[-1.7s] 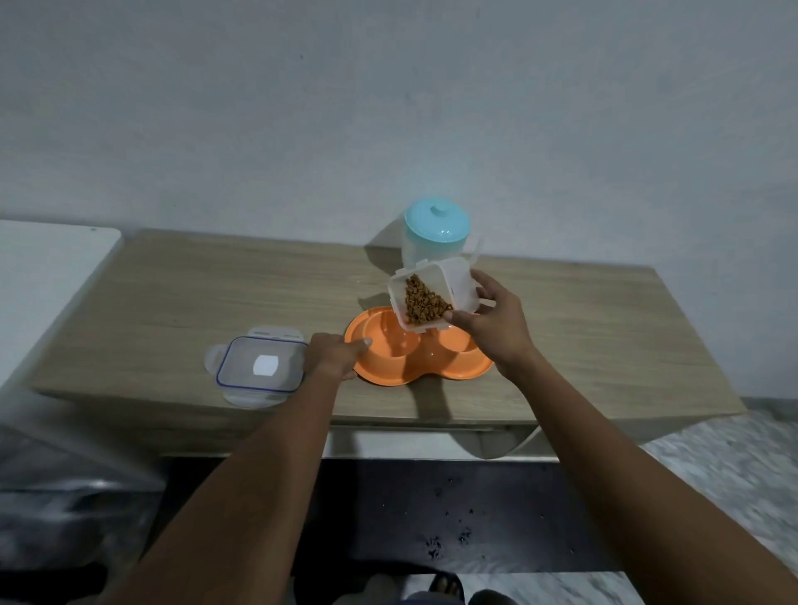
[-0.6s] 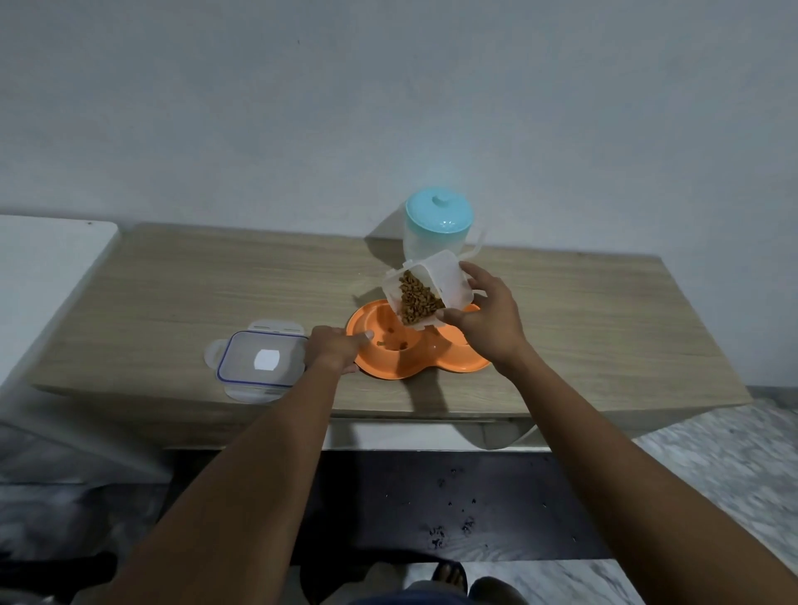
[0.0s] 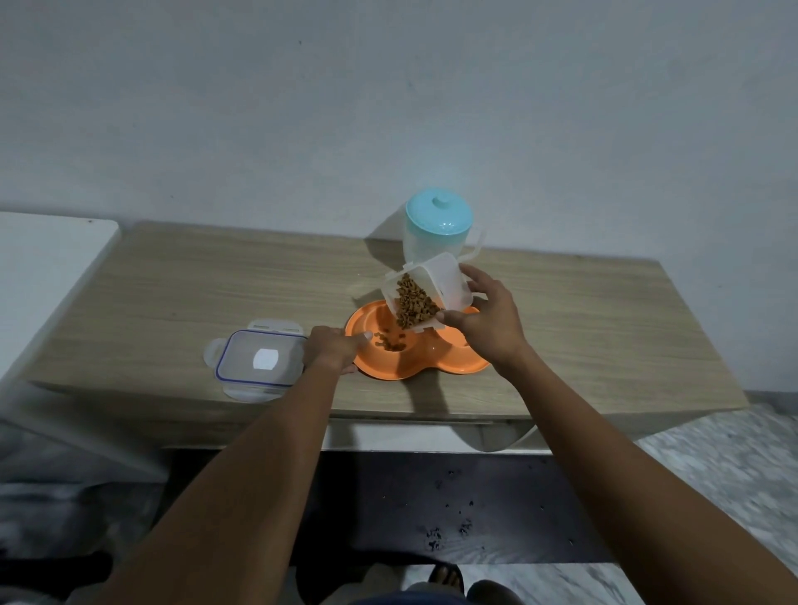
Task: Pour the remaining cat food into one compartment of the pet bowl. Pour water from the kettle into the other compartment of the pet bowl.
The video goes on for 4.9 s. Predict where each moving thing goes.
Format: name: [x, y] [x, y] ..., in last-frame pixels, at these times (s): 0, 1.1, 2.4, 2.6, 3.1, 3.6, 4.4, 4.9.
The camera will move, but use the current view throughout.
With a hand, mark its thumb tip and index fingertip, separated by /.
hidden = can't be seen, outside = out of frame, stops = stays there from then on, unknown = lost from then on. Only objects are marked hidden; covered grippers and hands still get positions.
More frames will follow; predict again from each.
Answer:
clear plastic cat food box: [428, 291] [428, 291] [362, 263] [355, 257] stops
water pitcher with turquoise lid: [438, 230] [438, 230] [438, 230] [438, 230] [438, 230] [436, 231] [474, 237] [521, 296]
right hand: [435, 319]/[461, 267] [433, 314]/[458, 264] [389, 268]/[391, 267] [379, 260]/[380, 261] [393, 265]/[392, 267] [469, 212]/[479, 222] [496, 228]/[520, 254] [547, 261]/[568, 291]

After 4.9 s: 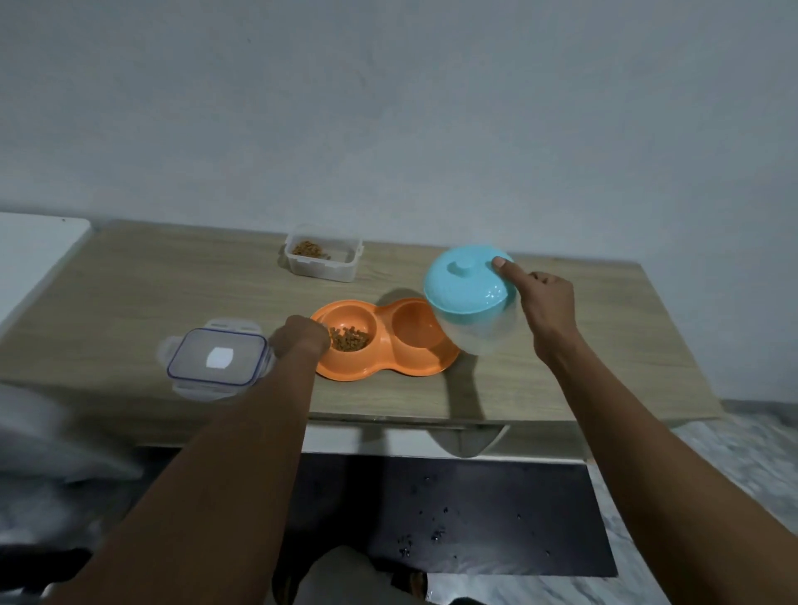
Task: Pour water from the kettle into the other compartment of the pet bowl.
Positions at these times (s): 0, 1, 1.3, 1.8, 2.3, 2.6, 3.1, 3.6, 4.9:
water pitcher with turquoise lid: [473, 297] [480, 319] [485, 319] [491, 317] [490, 315] [489, 315] [493, 315] [497, 313] [426, 240]
right hand: [492, 260]/[518, 292] [478, 282]/[506, 303] [485, 280]/[519, 288] [488, 277]/[525, 283] [486, 275]/[522, 284] [486, 277]/[518, 301] [490, 275]/[520, 290] [500, 270]/[528, 285] [452, 215]/[454, 231]

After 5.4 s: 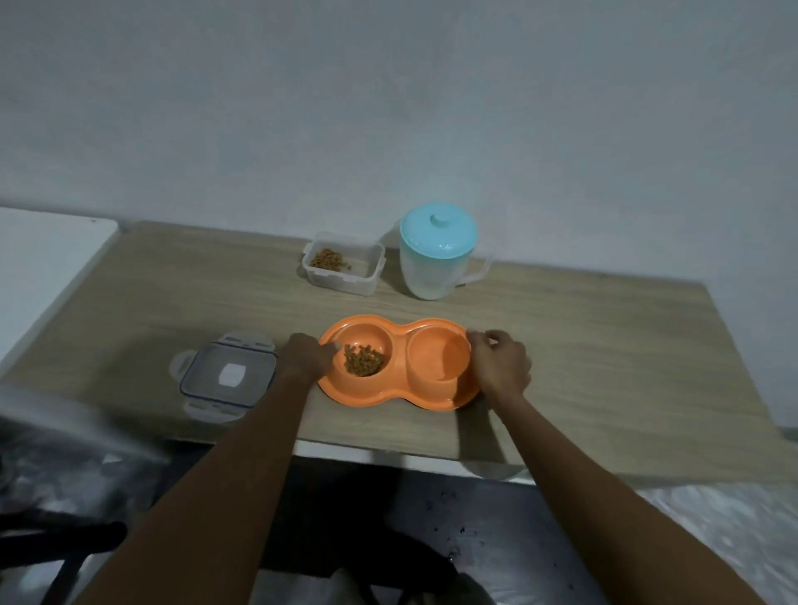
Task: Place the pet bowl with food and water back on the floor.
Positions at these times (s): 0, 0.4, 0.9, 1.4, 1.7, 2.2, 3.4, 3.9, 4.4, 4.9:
orange double pet bowl: [400, 362] [397, 363] [492, 374] outside outside outside [662, 449] stops
left hand: [337, 341]/[317, 362] [338, 337]/[322, 359] [422, 339]/[412, 351] [743, 409]/[722, 419] outside outside [641, 448]/[640, 453] [690, 445]/[670, 436] outside [763, 489]/[748, 466]
right hand: [472, 326]/[481, 333] [461, 354]/[479, 346] [561, 371]/[580, 361] outside outside outside [689, 451]/[691, 448] [730, 450]/[731, 448] outside outside

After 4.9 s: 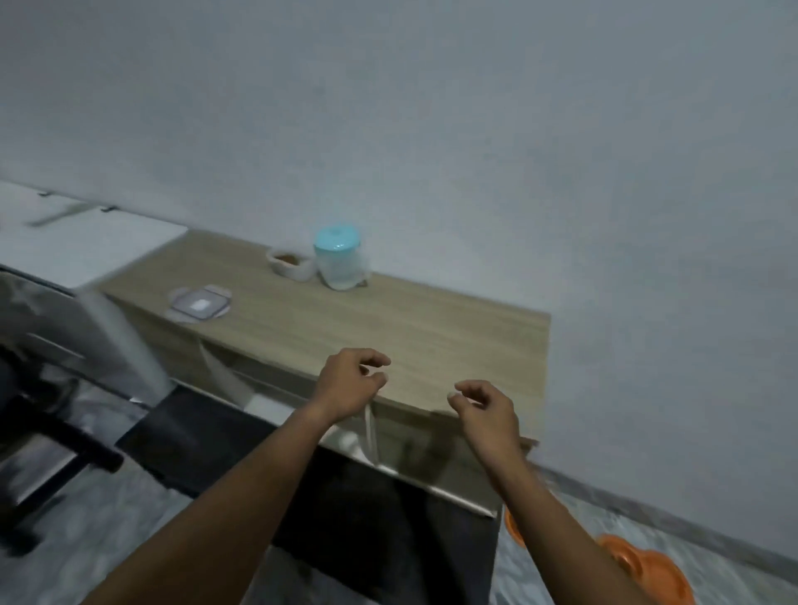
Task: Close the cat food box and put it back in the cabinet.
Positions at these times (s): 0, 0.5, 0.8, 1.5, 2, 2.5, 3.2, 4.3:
clear plastic cat food box: [292, 263] [292, 263] [292, 263] [292, 263] [292, 263] [292, 263] [255, 282] [240, 283]
clear lid with blue seal: [201, 303] [201, 303] [201, 303] [206, 308] [245, 235] [289, 252] [260, 277] [246, 277]
left hand: [386, 375]/[390, 364] [175, 331]/[183, 323] [176, 296]/[182, 290] [169, 294]/[182, 289] [209, 220]/[208, 217] [262, 239]/[263, 232] [227, 265]/[228, 263] [212, 266]/[222, 251]
right hand: [451, 394]/[451, 388] [218, 340]/[220, 338] [207, 301]/[210, 299] [215, 303]/[214, 307] [251, 245]/[249, 239] [289, 256]/[305, 247] [259, 278]/[275, 279] [235, 279]/[271, 263]

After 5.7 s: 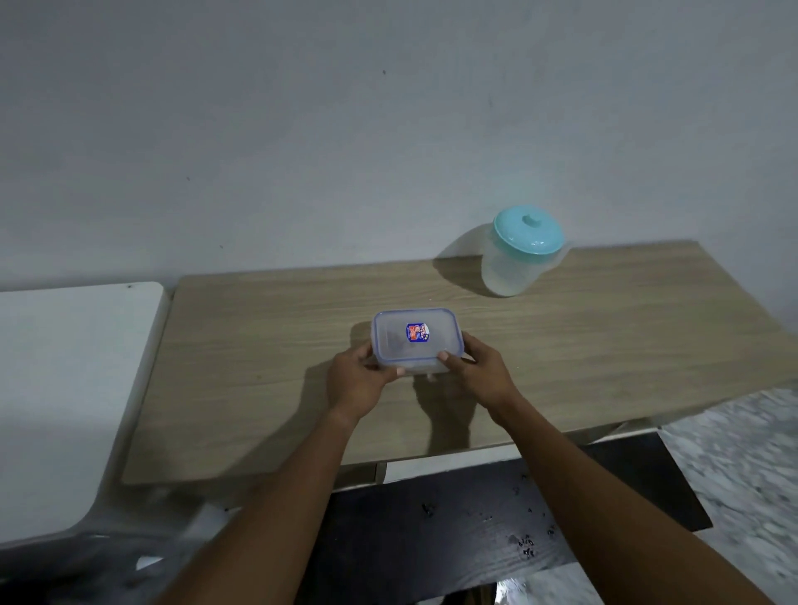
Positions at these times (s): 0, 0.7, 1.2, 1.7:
clear plastic cat food box: [418, 344] [449, 411] [458, 498] [421, 424]
clear lid with blue seal: [418, 334] [479, 433] [478, 514] [429, 434]
left hand: [406, 373]/[391, 347] [471, 495]/[426, 449] [474, 565]/[440, 528] [418, 455]/[411, 460]
right hand: [438, 357]/[444, 334] [511, 473]/[510, 428] [506, 548]/[505, 503] [448, 448]/[450, 436]

